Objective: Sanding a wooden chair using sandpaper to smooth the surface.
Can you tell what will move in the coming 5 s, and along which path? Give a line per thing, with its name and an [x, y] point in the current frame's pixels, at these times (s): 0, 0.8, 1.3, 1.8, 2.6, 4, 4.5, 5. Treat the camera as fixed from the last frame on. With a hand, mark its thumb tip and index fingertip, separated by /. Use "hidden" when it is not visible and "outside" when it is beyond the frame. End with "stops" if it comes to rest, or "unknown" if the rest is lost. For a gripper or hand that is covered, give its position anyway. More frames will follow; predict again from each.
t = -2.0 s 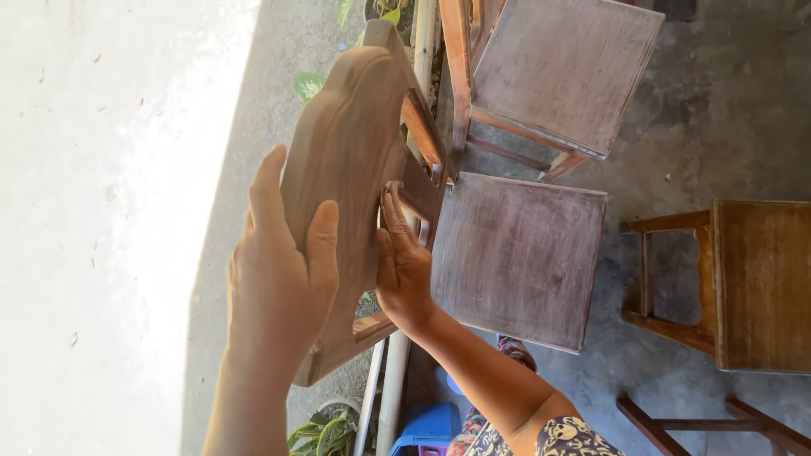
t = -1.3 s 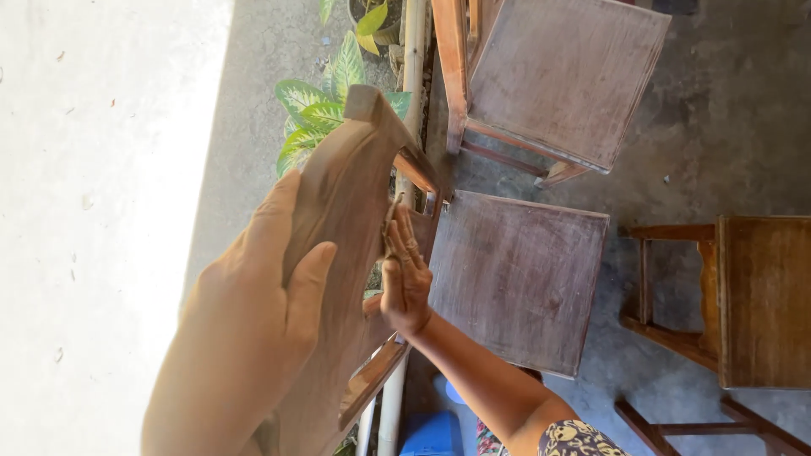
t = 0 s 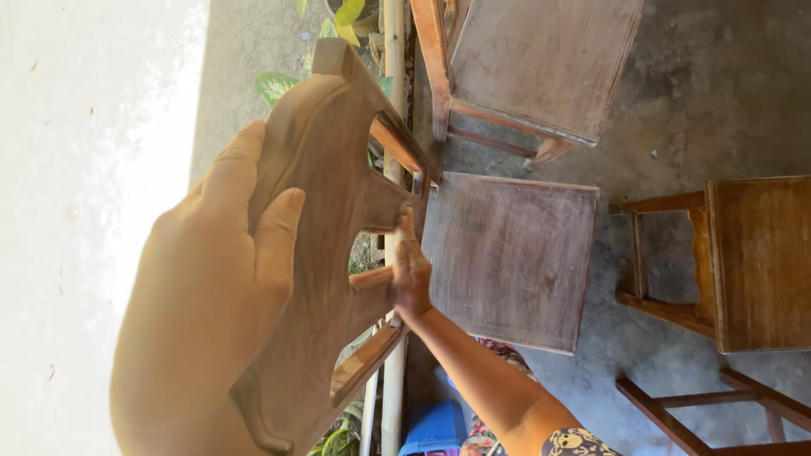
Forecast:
folded piece of sandpaper: [402, 225] [405, 204] [425, 189] [398, 179] [391, 202] [382, 211] [381, 211] [351, 217]
left hand: [283, 202]/[258, 127] [302, 207]/[272, 129] [313, 225]/[284, 149] [312, 232]/[283, 155] [289, 260]/[258, 182] stops
right hand: [396, 241]/[404, 212] [394, 230]/[389, 223] [424, 202]/[423, 184] [394, 218]/[403, 179] [389, 228]/[394, 185] [381, 241]/[385, 203] [373, 244]/[378, 202] [344, 266]/[348, 220]

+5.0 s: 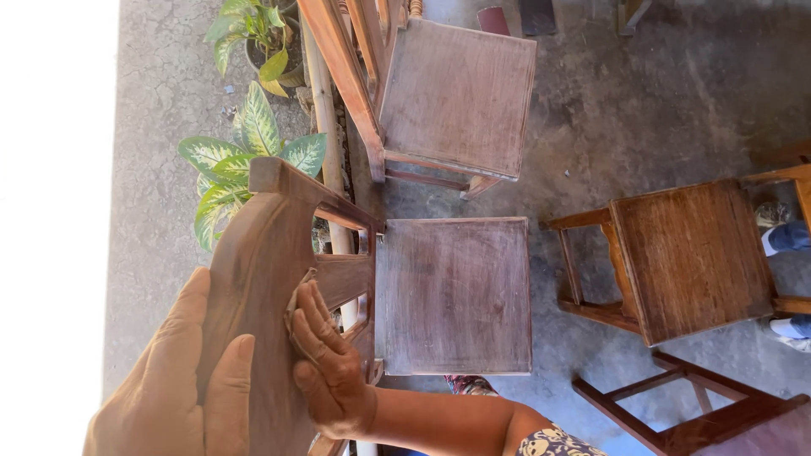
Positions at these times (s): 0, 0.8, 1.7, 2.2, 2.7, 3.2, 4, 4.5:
folded piece of sandpaper: [302, 299] [329, 289] [347, 279] [343, 286] [316, 295] [319, 289] [318, 297] [331, 299]
right hand: [300, 347]/[298, 303] [315, 317]/[322, 268] [342, 297]/[344, 262] [340, 304]/[347, 268] [319, 315]/[310, 273] [323, 312]/[320, 271] [317, 329]/[311, 284] [335, 326]/[325, 286]

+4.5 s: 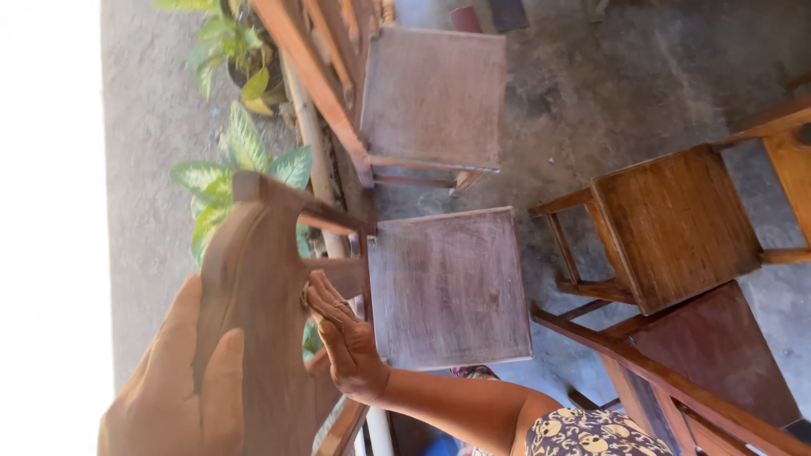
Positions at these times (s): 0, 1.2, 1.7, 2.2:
folded piece of sandpaper: [312, 299] [340, 258] [326, 290] [281, 277]
left hand: [226, 356]/[191, 298] [215, 330]/[186, 276] unknown
right hand: [318, 323]/[305, 287] [336, 280]/[328, 250] [331, 333]/[318, 294] [291, 337]/[272, 307]

